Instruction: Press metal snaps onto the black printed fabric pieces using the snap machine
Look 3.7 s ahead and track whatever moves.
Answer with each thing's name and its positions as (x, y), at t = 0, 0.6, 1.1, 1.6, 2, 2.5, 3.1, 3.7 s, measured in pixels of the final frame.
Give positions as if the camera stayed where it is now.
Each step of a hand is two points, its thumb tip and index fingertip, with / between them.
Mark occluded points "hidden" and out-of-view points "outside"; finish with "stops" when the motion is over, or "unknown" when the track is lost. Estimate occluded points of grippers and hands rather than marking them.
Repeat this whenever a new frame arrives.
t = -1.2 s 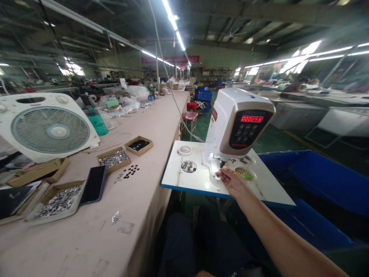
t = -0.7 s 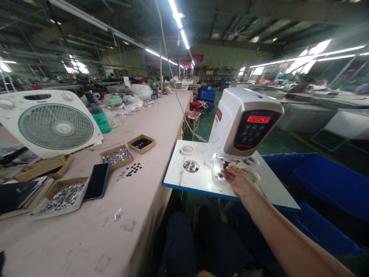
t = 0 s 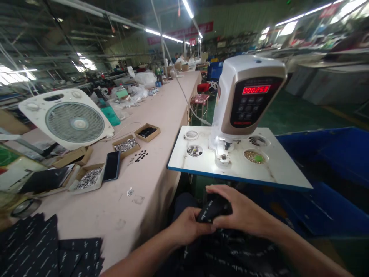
black printed fabric piece: (225, 242) (228, 224) (239, 193) (244, 187) (244, 184) (236, 182) (226, 182) (225, 180)
left hand: (218, 230)/(213, 230) (227, 195)/(220, 194) (228, 165)/(226, 165) (225, 156)/(222, 158) (224, 156)/(222, 157) (225, 156)/(219, 158) (220, 153)/(217, 157) (220, 152)/(215, 157)
right hand: (215, 219)/(207, 188) (227, 189)/(228, 195) (228, 162)/(224, 166) (227, 153)/(230, 160) (227, 152)/(231, 159) (227, 152)/(227, 155) (229, 152)/(229, 157) (229, 152)/(230, 158)

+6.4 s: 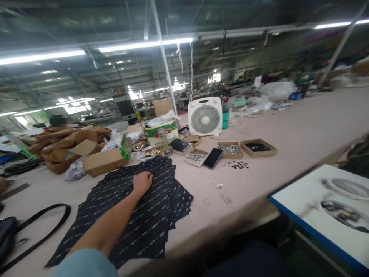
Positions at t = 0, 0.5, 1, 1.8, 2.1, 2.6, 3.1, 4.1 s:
black printed fabric piece: (131, 212) (178, 261) outside outside outside outside outside outside
left hand: (152, 175)/(150, 176) (212, 228)/(208, 227) outside outside (334, 274)/(325, 265) outside outside outside

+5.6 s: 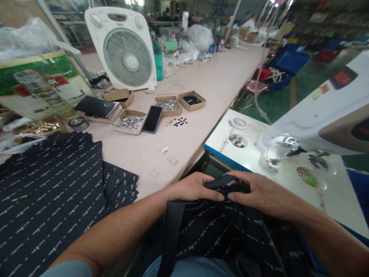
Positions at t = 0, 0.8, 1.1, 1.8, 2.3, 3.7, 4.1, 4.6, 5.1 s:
black printed fabric piece: (222, 227) hidden hidden hidden (230, 239) (260, 276) (256, 276) (246, 269) (243, 260)
small metal snap: hidden hidden (180, 123) (183, 128) (231, 209) (252, 257) (254, 254) hidden hidden
left hand: (224, 199)/(219, 195) (221, 212)/(218, 205) unknown
right hand: (228, 193)/(220, 186) (184, 135)/(184, 136) (181, 125)/(180, 126) (184, 125)/(184, 129) (231, 210)/(232, 204) (258, 259)/(255, 241) (265, 266)/(258, 246) outside/(245, 240) (256, 262)/(242, 227)

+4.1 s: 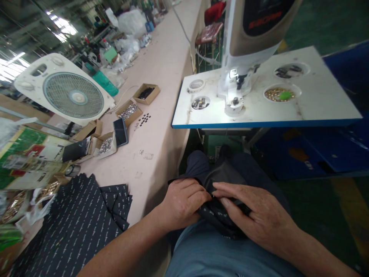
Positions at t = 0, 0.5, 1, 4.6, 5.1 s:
black printed fabric piece: (221, 209) (219, 208) (214, 202) hidden hidden
left hand: (202, 201)/(209, 201) (202, 198)/(205, 200) (218, 210)/(210, 200) unknown
right hand: (226, 198)/(214, 186) (216, 219)/(207, 187) (224, 198)/(209, 178) (236, 95)/(245, 93) (236, 88)/(247, 84)

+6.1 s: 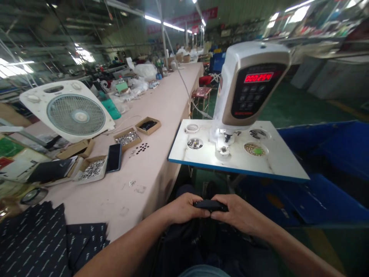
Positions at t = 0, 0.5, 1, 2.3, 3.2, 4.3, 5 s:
black printed fabric piece: (210, 235) (218, 230) (220, 222) (229, 194) (216, 196) (227, 168) (226, 172)
left hand: (212, 215)/(202, 214) (219, 229)/(209, 224) (224, 220)/(217, 217) (225, 190)/(218, 193) (220, 179)/(216, 180) (223, 150)/(222, 151) (227, 154)/(224, 156)
right hand: (213, 213)/(211, 211) (225, 226)/(230, 226) (229, 218)/(230, 220) (229, 144)/(228, 141) (222, 179)/(221, 181) (228, 146)/(230, 154) (235, 155)/(239, 158)

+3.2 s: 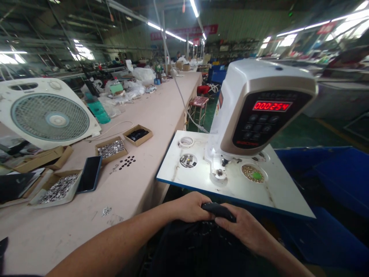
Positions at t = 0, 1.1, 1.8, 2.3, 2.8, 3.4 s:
black printed fabric piece: (208, 242) (222, 198) (221, 205) (223, 206) (219, 192) (217, 191)
left hand: (213, 218)/(208, 217) (218, 175)/(217, 176) (222, 182)/(219, 183) (229, 185)/(227, 185) (221, 172)/(218, 174) (221, 170)/(218, 172)
right hand: (216, 219)/(215, 218) (224, 171)/(225, 179) (231, 183)/(235, 187) (228, 178)/(227, 186) (224, 166)/(224, 173) (224, 165)/(225, 172)

